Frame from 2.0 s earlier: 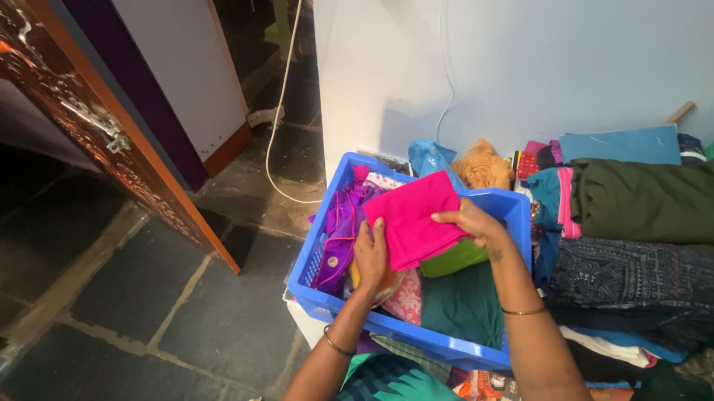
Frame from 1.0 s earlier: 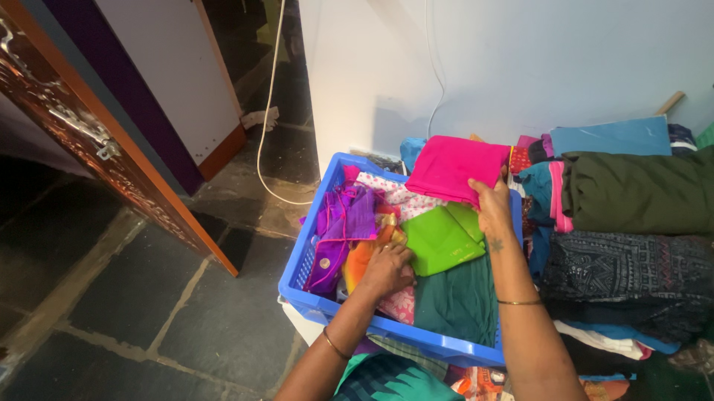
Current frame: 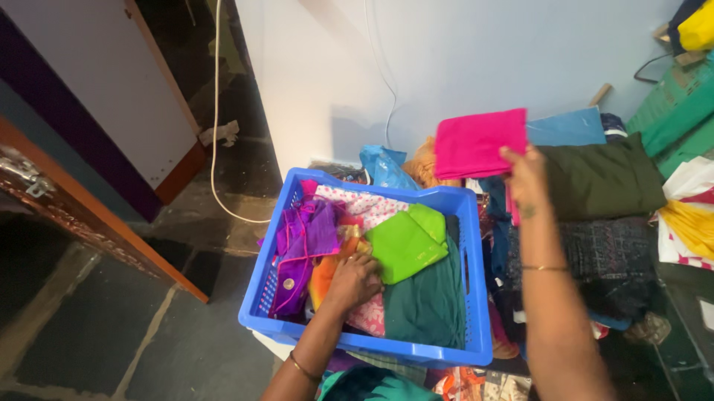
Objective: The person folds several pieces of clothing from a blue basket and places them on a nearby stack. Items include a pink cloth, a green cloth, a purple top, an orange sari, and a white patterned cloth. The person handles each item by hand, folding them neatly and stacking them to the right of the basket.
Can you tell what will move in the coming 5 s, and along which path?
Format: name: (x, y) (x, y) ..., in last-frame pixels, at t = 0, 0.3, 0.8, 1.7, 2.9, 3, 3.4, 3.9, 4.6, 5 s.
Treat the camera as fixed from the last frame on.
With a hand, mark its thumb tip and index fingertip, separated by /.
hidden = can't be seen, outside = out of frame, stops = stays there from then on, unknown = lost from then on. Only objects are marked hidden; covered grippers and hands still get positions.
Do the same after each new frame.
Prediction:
folded pink cloth: (480, 144) (571, 126) (560, 135) stops
lime green cloth: (407, 242) (407, 242) (407, 242) (402, 244) (363, 247) (354, 245) (348, 241) (350, 247) (350, 237) (366, 228)
left hand: (379, 290)/(379, 269) (378, 284)/(379, 268) (375, 276)/(375, 266) (378, 286)/(380, 279) (356, 248)/(355, 236) (346, 242)/(343, 231) (329, 240)/(327, 229) (328, 241)/(309, 229) (370, 257)/(363, 239) (333, 248)/(319, 225)
right hand: (502, 149)/(509, 138) (618, 99)/(659, 95) (473, 153)/(470, 146) (400, 228)/(399, 217) (373, 203)/(372, 192) (372, 210)/(370, 197) (364, 222)/(359, 207) (361, 227)/(363, 200) (363, 217)/(367, 212) (406, 184)/(402, 180)

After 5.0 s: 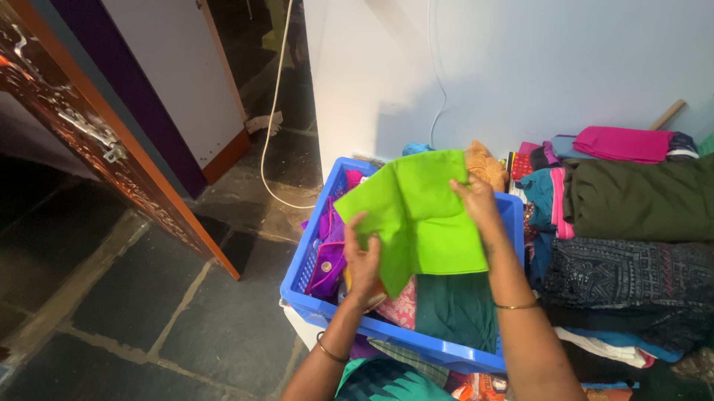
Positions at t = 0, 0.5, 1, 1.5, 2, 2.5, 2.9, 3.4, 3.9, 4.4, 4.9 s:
lime green cloth: (414, 218) (422, 238) (417, 236) (414, 222) (421, 239) (419, 235) (424, 236) (426, 232) (436, 225) (430, 247) (397, 215)
left hand: (375, 236)/(364, 213) (388, 243)/(384, 236) (375, 235)/(377, 228) (363, 232)/(367, 221) (361, 232)/(363, 235) (361, 230)/(362, 231) (369, 232)/(373, 226) (363, 238)/(374, 236) (413, 251)/(380, 212) (420, 263)/(414, 245) (393, 237)/(395, 229)
right hand: (451, 181)/(446, 177) (449, 209)/(447, 202) (450, 230)/(445, 216) (457, 217)/(451, 208) (462, 206)/(456, 208) (465, 196)/(454, 198) (470, 196)/(461, 201) (472, 190)/(463, 195) (459, 206)/(459, 200) (443, 237)/(443, 231) (437, 201)/(450, 157)

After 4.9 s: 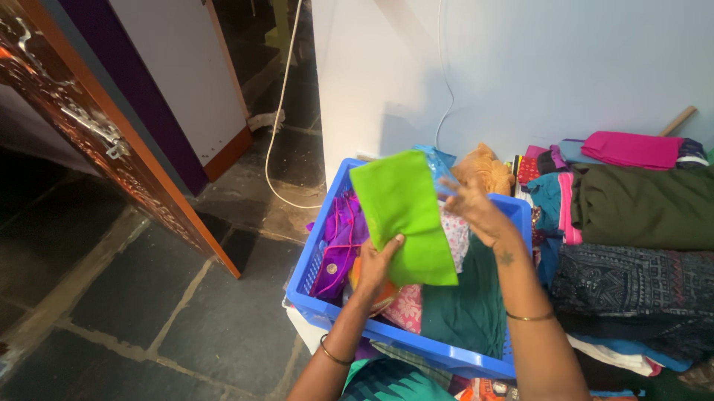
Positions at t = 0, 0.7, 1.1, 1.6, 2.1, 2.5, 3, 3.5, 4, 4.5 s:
lime green cloth: (404, 217) (406, 233) (407, 234) (429, 217) (442, 224) (412, 235) (419, 252) (411, 246) (407, 229) (407, 222)
left hand: (399, 240)/(401, 232) (386, 231)/(383, 219) (395, 231)/(382, 218) (422, 262)/(426, 259) (389, 234)/(406, 240) (391, 236)/(389, 222) (382, 239)/(387, 237) (376, 245)/(380, 251) (368, 226)/(376, 227) (402, 235)/(397, 233)
right hand: (446, 205)/(459, 161) (406, 230)/(401, 216) (404, 234)/(402, 222) (429, 205)/(430, 199) (438, 204)/(437, 189) (417, 221)/(410, 210) (424, 212)/(412, 214) (419, 234)/(411, 219) (416, 225)/(410, 214) (414, 214)/(414, 202)

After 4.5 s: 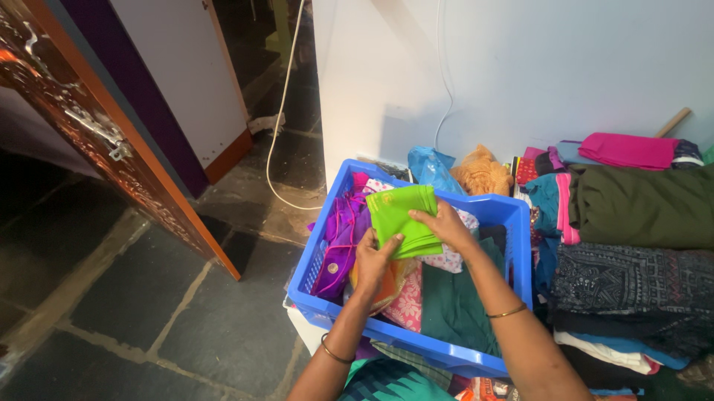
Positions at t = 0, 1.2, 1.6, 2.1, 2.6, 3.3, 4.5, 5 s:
lime green cloth: (404, 222) (404, 234) (407, 229) (403, 223) (403, 219) (477, 158) (653, 147) (653, 155)
left hand: (399, 234)/(394, 232) (394, 238)/(381, 222) (406, 246)/(385, 226) (410, 252)/(379, 224) (410, 244)/(377, 213) (412, 256)/(410, 251) (410, 262)/(411, 255) (414, 263)/(415, 249)
right hand: (411, 213)/(411, 201) (413, 244)/(404, 227) (414, 230)/(409, 219) (415, 226)/(410, 215) (418, 225)/(413, 213) (479, 180)/(488, 166) (637, 153)/(656, 144) (467, 169)/(464, 163)

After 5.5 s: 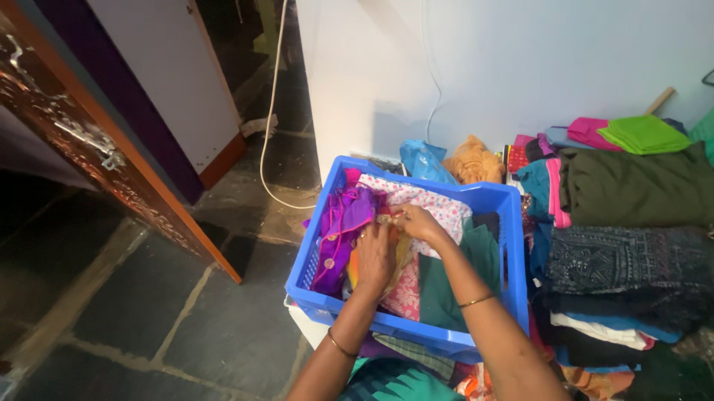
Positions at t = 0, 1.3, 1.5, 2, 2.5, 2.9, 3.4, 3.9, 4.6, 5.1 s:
purple top with pink trim: (343, 229) (337, 225) (359, 210) (391, 185) (401, 199) (430, 188) (432, 185) (432, 190) (410, 187) (418, 200)
left hand: (393, 234)/(390, 224) (392, 202)/(387, 191) (389, 221)/(366, 190) (384, 202)/(373, 182) (377, 190)/(375, 181) (410, 224)/(384, 178) (379, 195)/(371, 194) (388, 193)/(380, 195) (381, 203)/(376, 184) (375, 192)/(368, 187)
right hand: (396, 221)/(392, 213) (396, 209)/(396, 194) (390, 219)/(389, 206) (391, 232)/(393, 212) (399, 217)/(400, 198) (441, 186)/(439, 175) (460, 184)/(450, 177) (448, 182)/(448, 171) (442, 188)/(443, 187) (479, 180)/(485, 170)

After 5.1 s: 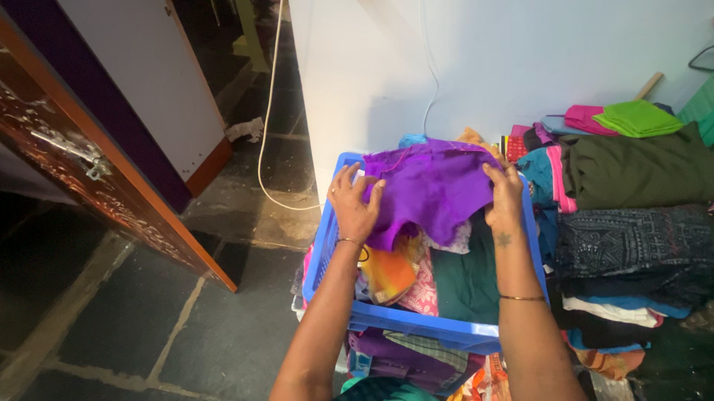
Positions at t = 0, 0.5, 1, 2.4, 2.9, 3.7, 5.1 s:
purple top with pink trim: (427, 189) (403, 182) (404, 188) (412, 217) (411, 217) (406, 218) (395, 217)
left hand: (383, 184)/(375, 179) (405, 198)/(394, 171) (354, 180)/(342, 175) (417, 224)/(414, 225) (407, 216)/(409, 220) (380, 183)/(386, 180) (376, 184)/(373, 183)
right hand: (484, 165)/(489, 155) (446, 173)/(438, 153) (462, 193)/(466, 173) (427, 206)/(419, 183) (426, 220)/(418, 201) (422, 217)/(414, 214) (400, 229)/(396, 221)

